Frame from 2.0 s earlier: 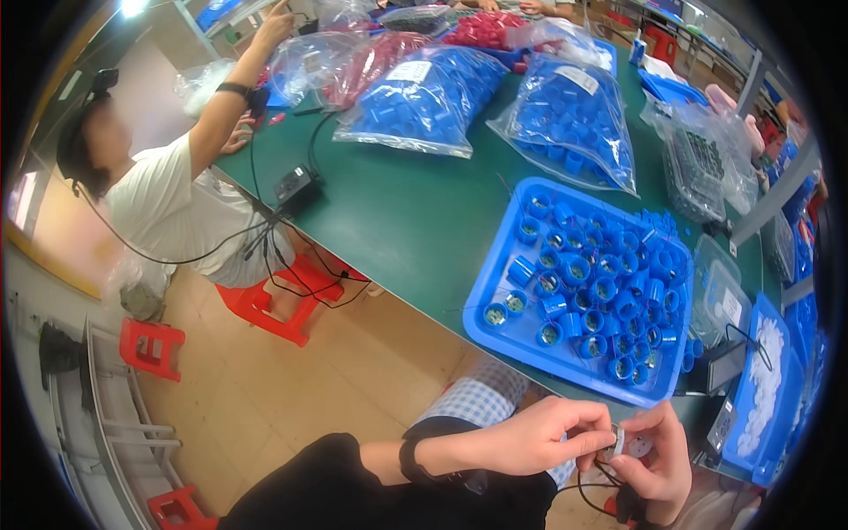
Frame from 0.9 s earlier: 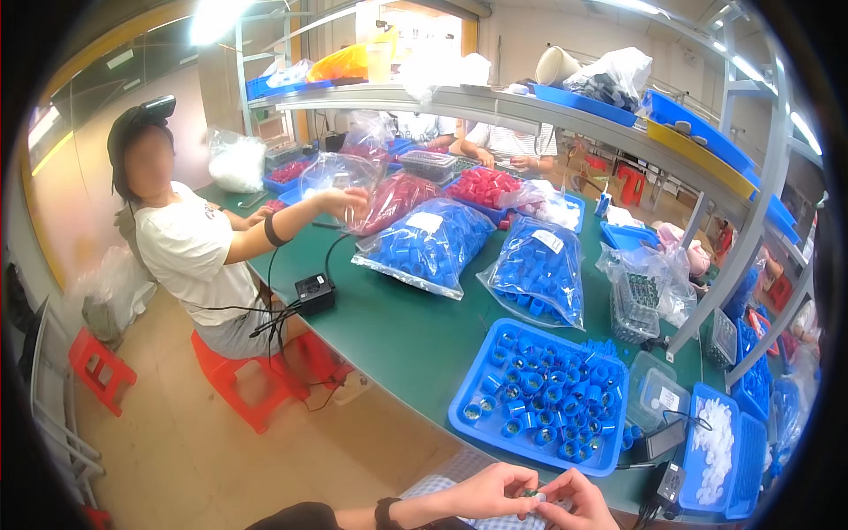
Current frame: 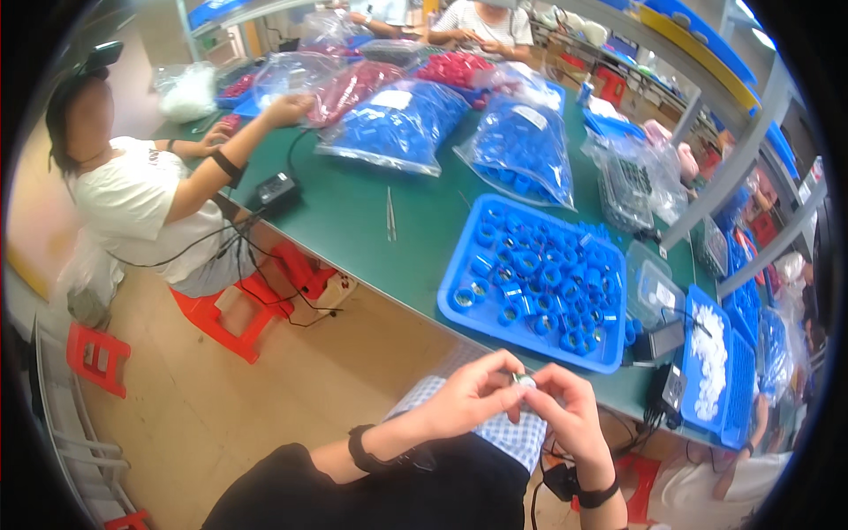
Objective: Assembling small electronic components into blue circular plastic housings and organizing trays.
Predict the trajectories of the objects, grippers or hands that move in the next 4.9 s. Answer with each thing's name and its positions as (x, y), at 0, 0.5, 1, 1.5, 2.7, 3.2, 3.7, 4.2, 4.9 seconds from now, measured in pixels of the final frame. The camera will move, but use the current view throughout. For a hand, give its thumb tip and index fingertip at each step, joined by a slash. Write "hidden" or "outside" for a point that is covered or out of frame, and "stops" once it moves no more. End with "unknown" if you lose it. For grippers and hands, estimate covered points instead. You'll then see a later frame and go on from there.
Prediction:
green circuit board with digital display: (519, 379) (526, 358) (545, 391) (550, 378) (548, 365) (549, 366) (552, 368) (542, 370) (542, 375)
white plastic disc: (526, 384) (528, 370) (540, 406) (544, 391) (544, 377) (545, 376) (550, 380) stops
white plastic disc: hidden hidden hidden (572, 383) hidden hidden hidden (593, 376) (591, 373)
left hand: (519, 390)/(522, 379) (521, 385)/(515, 341) (526, 410)/(531, 378) (529, 400)/(538, 368) (531, 374)/(532, 358) (534, 374)/(537, 354) (535, 388)/(542, 361) (545, 397)/(549, 358) (537, 388)/(540, 360)
right hand: (526, 393)/(525, 392) (530, 383)/(523, 370) (532, 409)/(540, 379) (539, 403)/(548, 380) (548, 377)/(547, 384) (550, 375)/(549, 386) (557, 370)/(552, 385) (555, 368)/(567, 356) (548, 393)/(554, 351)

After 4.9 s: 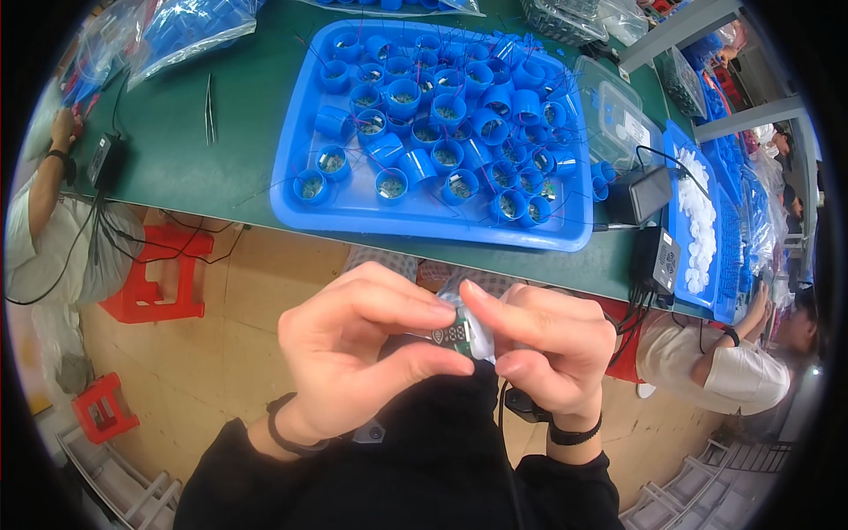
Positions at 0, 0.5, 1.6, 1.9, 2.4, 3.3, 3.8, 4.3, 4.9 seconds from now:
green circuit board with digital display: (454, 333) (471, 348) (433, 319) (434, 301) hidden hidden hidden (588, 195) (588, 144)
white plastic disc: (478, 335) (495, 344) (446, 317) (446, 312) (451, 300) (495, 275) (501, 224) (606, 211) (590, 155)
white plastic disc: (554, 342) (550, 345) (529, 326) (523, 321) (573, 282) (608, 250) (619, 252) stops
left hand: (450, 357)/(442, 312) (455, 371)/(455, 333) (417, 336)/(422, 301) (420, 316)/(411, 286) (425, 297)/(416, 282) (474, 281)/(480, 244) (493, 224)/(500, 197) (579, 233)/(576, 162) (398, 11)/(374, 0)
right hand: (476, 352)/(471, 288) (476, 374)/(491, 286) (440, 347)/(441, 266) (444, 335)/(449, 262) (450, 314)/(469, 328) (600, 256)/(610, 239) (609, 386)/(595, 389) (617, 266)/(645, 186) (603, 175)/(596, 164)

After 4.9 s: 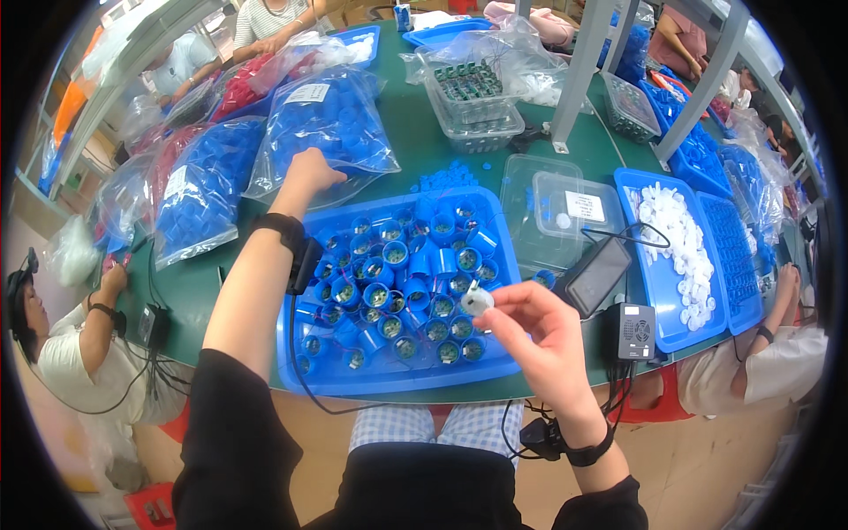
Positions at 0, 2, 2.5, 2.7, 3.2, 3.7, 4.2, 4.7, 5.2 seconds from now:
green circuit board with digital display: (473, 293) (442, 426) (432, 442) (433, 436) hidden hidden hidden hidden hidden
white plastic disc: (477, 302) (433, 437) (424, 456) hidden hidden hidden hidden hidden hidden
blue cylindrical plastic housing: hidden (415, 435) (412, 451) (416, 448) (448, 465) (483, 480) (491, 516) (474, 492) (416, 420)
left hand: (341, 180)/(320, 175) (432, 437)/(415, 412) (423, 467)/(413, 430) (426, 463)/(414, 425) (447, 475)/(426, 445) (469, 474)/(456, 457) (469, 510)/(470, 488) (465, 491)/(453, 467) (421, 435)/(420, 401)
right hand: (490, 316)/(488, 305) (463, 447)/(462, 438) (463, 464)/(448, 459) (463, 466)/(449, 455) (478, 487)/(452, 454) (513, 482)/(478, 451) (550, 516)/(492, 491) (517, 511)/(474, 477) (436, 438)/(430, 423)

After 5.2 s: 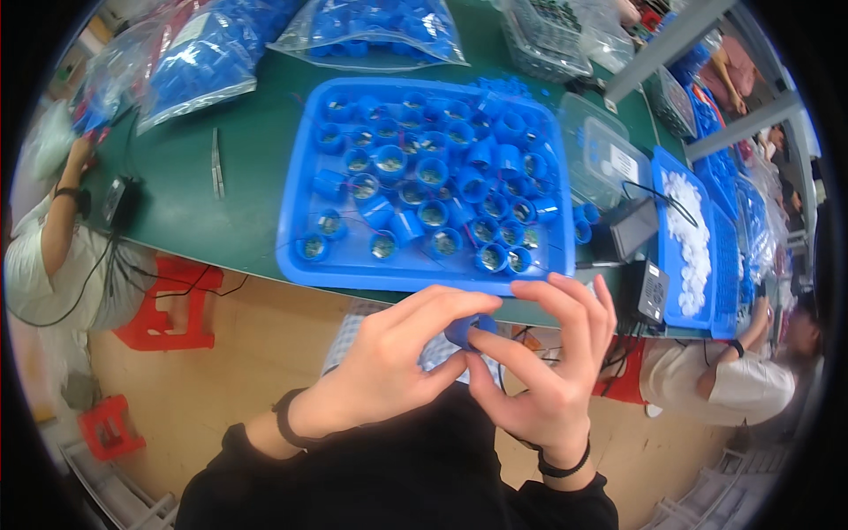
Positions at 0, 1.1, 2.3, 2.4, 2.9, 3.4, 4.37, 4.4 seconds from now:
green circuit board with digital display: hidden (198, 298) (256, 334) (254, 333) (299, 333) (301, 340) hidden hidden
blue cylindrical plastic housing: (470, 331) (198, 298) (259, 335) (259, 335) (301, 334) (303, 338) (317, 351) (318, 351)
metal tweezers: (217, 164) (235, 186) (256, 388) (264, 375) (314, 355) (362, 335) (441, 330) (443, 325)
left hand: (465, 351)/(486, 307) (219, 307)/(180, 283) (276, 339)/(228, 300) (279, 341)/(228, 302) (319, 351)/(282, 307) (325, 362)/(281, 307) (342, 371)/(303, 319) (344, 369)/(308, 319)
right hand: (489, 356)/(496, 335) (233, 164)/(238, 163) (276, 361)/(220, 370) (285, 360)/(227, 364) (321, 344)/(282, 337) (353, 341)/(336, 332) (477, 350)/(475, 320) (478, 344)/(474, 317)

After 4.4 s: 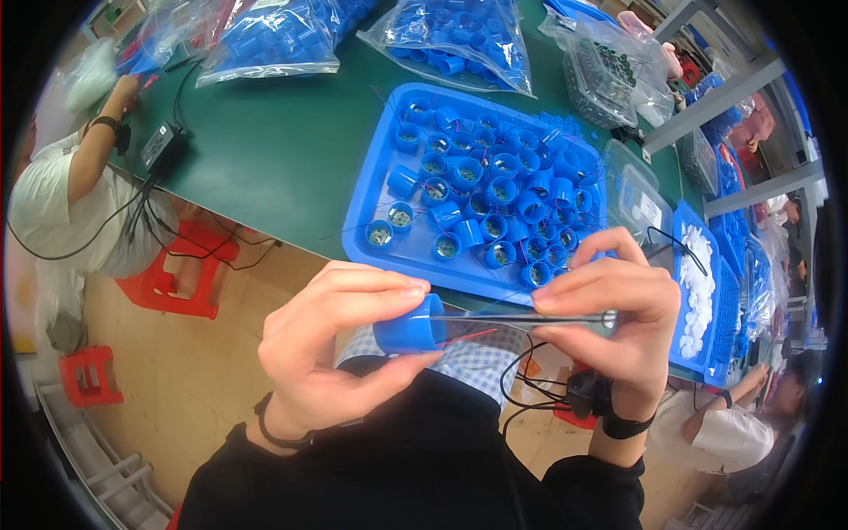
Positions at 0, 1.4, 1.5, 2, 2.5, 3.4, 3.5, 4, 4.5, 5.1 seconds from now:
blue cylindrical plastic housing: (409, 326) (504, 393) (498, 385) (385, 173) (366, 205) (318, 198) (349, 154) (406, 131) (437, 108) hidden
metal tweezers: (519, 318) hidden hidden (618, 273) (283, 71) (341, 109) stops
left hand: (424, 348)/(416, 293) (521, 420)/(532, 349) (514, 415)/(526, 342) (392, 192)/(391, 147) (374, 222)/(369, 191) (325, 208)/(311, 205) (356, 167)/(343, 161) (411, 148)/(407, 136) (439, 80)/(424, 77) (424, 67)/(431, 50)
right hand: (547, 337)/(554, 312) (499, 357)/(502, 334) (499, 353)/(502, 331) (614, 301)/(613, 287) (335, 89)/(318, 79) (417, 50)/(406, 49) (597, 118)/(564, 107) (652, 301)/(644, 292) (630, 331)/(625, 325) (685, 357)/(685, 351)

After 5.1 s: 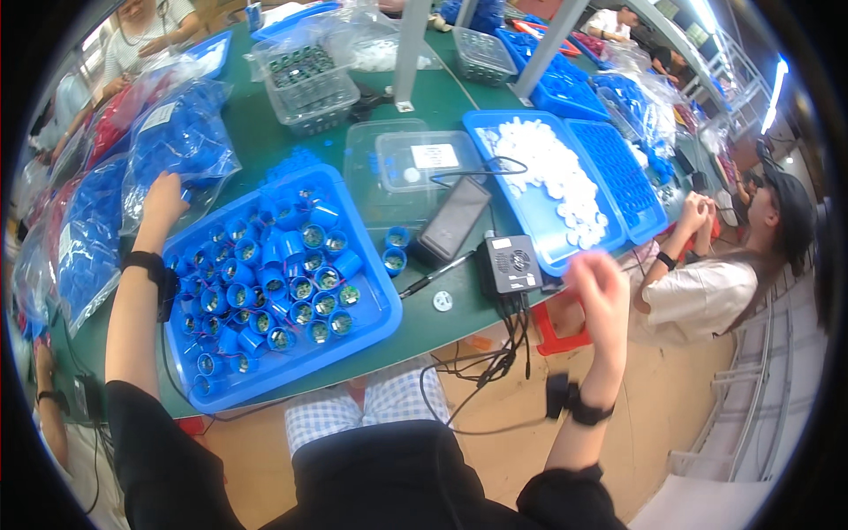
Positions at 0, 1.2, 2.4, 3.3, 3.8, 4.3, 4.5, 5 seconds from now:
strip of round green circuit boards: hidden hidden (345, 308) (284, 361) (180, 305) (176, 333) stops
round green circuit board with wires: hidden hidden (415, 261) (318, 328) (353, 298) (310, 347) (305, 364) (287, 404)
white plastic disc: hidden hidden (536, 272) (369, 335) (410, 305) (380, 358) (347, 415) (331, 477)
left hand: (182, 203)/(179, 183) (273, 79)/(261, 75) (312, 262)/(328, 258) (301, 348)/(288, 356) (185, 308)/(182, 315) (231, 372)/(201, 339) (301, 392)/(290, 350) (278, 417)/(274, 372)
right hand: (576, 264)/(574, 256) (582, 220)/(577, 230) (499, 276)/(520, 271) (321, 336)/(347, 335) (357, 301)/(389, 311) (309, 357)/(355, 355) (305, 368)/(338, 391) (310, 486)/(352, 457)

